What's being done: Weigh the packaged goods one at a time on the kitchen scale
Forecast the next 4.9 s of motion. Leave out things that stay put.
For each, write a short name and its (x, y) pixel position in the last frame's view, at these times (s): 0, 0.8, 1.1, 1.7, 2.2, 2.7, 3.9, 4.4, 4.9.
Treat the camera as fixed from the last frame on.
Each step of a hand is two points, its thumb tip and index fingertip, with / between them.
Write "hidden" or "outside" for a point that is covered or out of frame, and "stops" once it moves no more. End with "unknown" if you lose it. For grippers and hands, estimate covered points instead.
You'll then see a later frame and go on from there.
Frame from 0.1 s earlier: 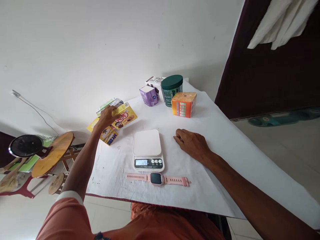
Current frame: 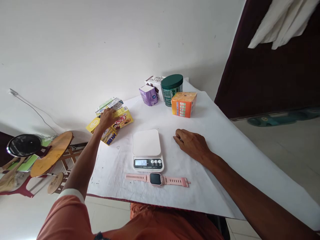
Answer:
orange packet: (183, 105) (183, 105) (187, 103) (147, 127) (142, 136) (126, 130) (125, 125) (122, 127) (122, 127)
green lidded canister: (172, 89) (172, 89) (172, 89) (172, 89) (172, 89) (172, 89) (172, 89) (172, 89) (162, 102)

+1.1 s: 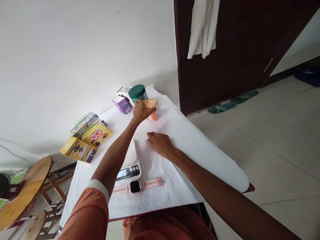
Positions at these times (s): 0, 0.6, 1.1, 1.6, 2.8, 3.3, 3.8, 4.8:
orange packet: (151, 109) (119, 139) (117, 148) (101, 145) (103, 140) (99, 142) stops
green lidded canister: (138, 95) (138, 95) (138, 95) (138, 95) (138, 95) (138, 95) (132, 109) (113, 148)
left hand: (155, 109)/(145, 102) (119, 142)/(111, 127) (119, 155)/(110, 136) (102, 145)/(89, 135) (104, 142)/(99, 133) (102, 156)/(99, 148) (108, 162)/(109, 158) (108, 164)/(112, 159)

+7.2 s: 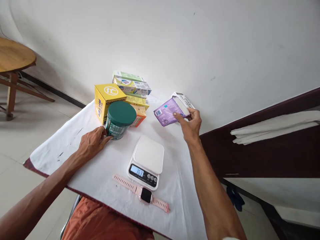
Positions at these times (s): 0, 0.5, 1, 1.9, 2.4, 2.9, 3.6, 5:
purple tissue pack: (170, 111) (160, 146) (168, 121) (139, 90) stops
white Su-per Meal box: (184, 101) (184, 101) (184, 101) (184, 101) (178, 106) (182, 121) (167, 149) (96, 142)
left hand: (110, 137)/(104, 137) (108, 139)/(104, 137) (108, 139)/(104, 138) (108, 139)/(105, 138) (108, 137)/(103, 139) (108, 138)/(103, 139) (107, 140)/(104, 137) (94, 161)/(89, 161)
right hand: (173, 115)/(184, 110) (164, 164)/(180, 139) (163, 133)/(172, 120) (144, 107)/(155, 96) (180, 106)/(195, 105) (188, 126)/(195, 126) (176, 167)/(185, 147) (102, 163)/(116, 140)

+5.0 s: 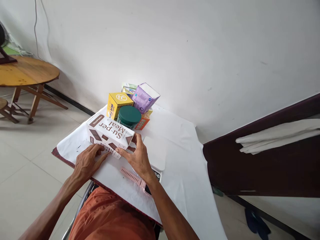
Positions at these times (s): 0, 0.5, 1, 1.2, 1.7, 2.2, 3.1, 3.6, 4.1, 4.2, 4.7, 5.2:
purple tissue pack: (145, 98) (145, 98) (161, 102) (170, 130) (166, 145) (166, 144) (180, 117) stops
white Su-per Meal box: (110, 135) (111, 133) (111, 133) (111, 133) (111, 133) (111, 133) (111, 133) (112, 131) (114, 131) (124, 131) (178, 148) (171, 146)
left hand: (108, 152)/(103, 152) (107, 152)/(104, 153) (107, 152)/(104, 154) (118, 163)/(115, 163) (139, 178)/(138, 155) (138, 178)/(137, 159) (138, 174)/(139, 159) (138, 174)/(137, 161) (136, 174)/(136, 165) (136, 174)/(136, 166) (139, 174)/(138, 161) (138, 173)/(138, 160)
right hand: (116, 150)/(127, 134) (146, 102)/(167, 91) (163, 104)/(173, 101) (172, 131)/(183, 125) (170, 156)/(184, 139) (165, 153)/(172, 145) (176, 120)/(188, 121) (119, 144)/(132, 124) (122, 152)/(136, 132) (134, 157)/(149, 134) (181, 161)/(194, 148) (177, 162)/(186, 143)

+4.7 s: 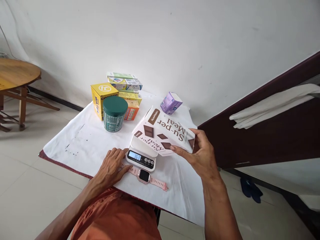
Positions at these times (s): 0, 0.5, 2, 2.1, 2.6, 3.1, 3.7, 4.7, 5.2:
green lidded canister: (114, 113) (114, 113) (114, 113) (114, 113) (113, 113) (139, 113) (157, 131) (162, 101) (161, 97)
white Su-per Meal box: (164, 133) (158, 132) (187, 102) stops
right hand: (169, 146)/(182, 131) (165, 147)/(175, 127) (185, 109)/(196, 106) (185, 104)/(197, 100) (103, 116)/(120, 95) (131, 120)/(154, 92) (150, 136)/(174, 112) (154, 104)/(168, 101) (153, 99)/(167, 98)

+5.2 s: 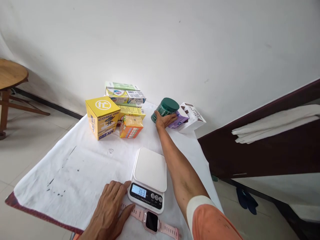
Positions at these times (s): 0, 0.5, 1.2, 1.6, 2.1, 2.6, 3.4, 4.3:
orange packet: (131, 127) (131, 127) (133, 129) (160, 156) (163, 170) (167, 172) (193, 136) (199, 139)
left hand: (130, 201)/(132, 184) (130, 202)/(132, 185) (130, 202)/(131, 185) (131, 204)/(131, 186) (129, 201)/(130, 184) (128, 200)/(131, 185) (129, 200)/(132, 186) (110, 130)/(83, 104)

